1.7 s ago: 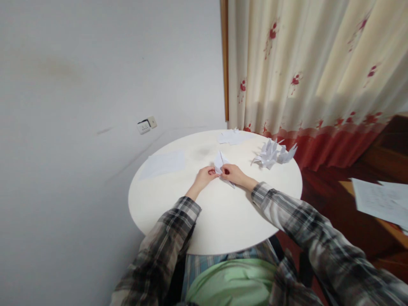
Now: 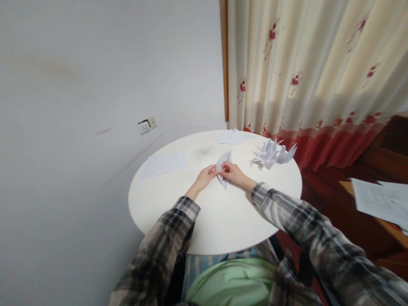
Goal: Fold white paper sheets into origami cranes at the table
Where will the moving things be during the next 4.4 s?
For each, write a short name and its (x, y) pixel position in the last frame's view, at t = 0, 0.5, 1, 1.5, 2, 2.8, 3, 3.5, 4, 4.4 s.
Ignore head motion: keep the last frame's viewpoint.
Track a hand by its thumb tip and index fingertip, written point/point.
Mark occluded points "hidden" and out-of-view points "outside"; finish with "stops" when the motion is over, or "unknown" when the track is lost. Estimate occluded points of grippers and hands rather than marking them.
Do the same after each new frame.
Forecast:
partly folded white paper crane: (222, 168) (222, 169) (222, 169) (222, 169) (222, 168) (223, 166) (226, 163) (228, 162) (230, 160) (231, 159)
left hand: (219, 172)/(220, 168) (220, 172)/(219, 168) (219, 173)/(217, 169) (220, 174)/(219, 169) (220, 175)/(218, 167) (219, 175)/(216, 167) (223, 176)/(224, 172) (225, 177)/(228, 175) stops
right hand: (218, 173)/(221, 171) (221, 174)/(224, 175) (222, 174)/(224, 174) (223, 173)/(224, 174) (223, 173)/(224, 173) (225, 171)/(226, 171) (228, 170)/(227, 170) (229, 169)/(229, 169) (233, 167)/(232, 167) (233, 167)/(232, 166)

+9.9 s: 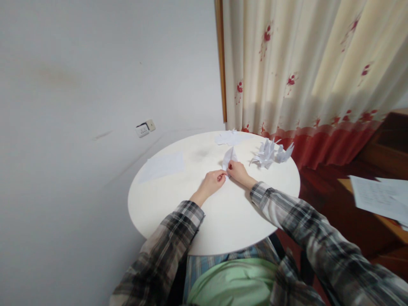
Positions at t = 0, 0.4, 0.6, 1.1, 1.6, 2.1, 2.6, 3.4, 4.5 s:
partly folded white paper crane: (228, 161) (228, 161) (227, 161) (227, 161) (227, 162) (224, 165) (223, 166) (223, 171) (221, 171)
left hand: (223, 178)/(228, 176) (224, 178)/(228, 177) (224, 178)/(227, 176) (224, 177)/(228, 176) (224, 179)/(228, 176) (222, 177)/(225, 178) (222, 177)/(225, 178) (221, 176)/(220, 167) (218, 175)/(217, 177)
right hand: (229, 169)/(228, 169) (229, 169)/(228, 169) (229, 169)/(228, 169) (229, 169)/(229, 169) (229, 169)/(228, 169) (224, 174)/(224, 174) (224, 171)/(224, 170) (225, 173)/(225, 172) (222, 174)/(223, 174)

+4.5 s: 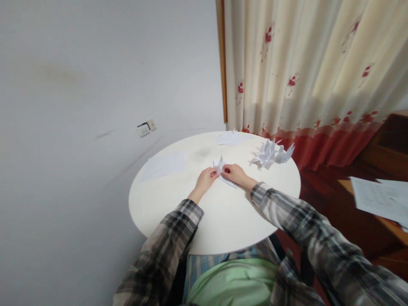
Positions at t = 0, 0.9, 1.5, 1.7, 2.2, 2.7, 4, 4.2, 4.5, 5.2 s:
left hand: (219, 175)/(217, 177) (218, 175)/(218, 175) (218, 175)/(219, 175) (218, 175)/(219, 176) (218, 175)/(218, 176) (218, 175)/(220, 175) (221, 171)/(221, 170) stops
right hand: (222, 174)/(224, 174) (223, 173)/(226, 173) (223, 174)/(223, 165) (222, 175)/(223, 165) (223, 173)/(222, 163) (222, 174)/(222, 173) stops

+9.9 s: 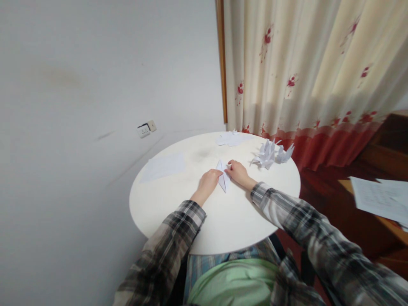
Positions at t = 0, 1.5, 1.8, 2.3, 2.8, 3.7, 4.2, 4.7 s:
left hand: (218, 177)/(223, 174) (226, 179)/(226, 173) stops
right hand: (227, 170)/(228, 165) (227, 171)/(228, 163) (227, 170)/(228, 164) (227, 171)/(226, 164) (229, 172)/(226, 164) (229, 172)/(227, 164) (229, 171)/(226, 164) (223, 171)/(218, 168)

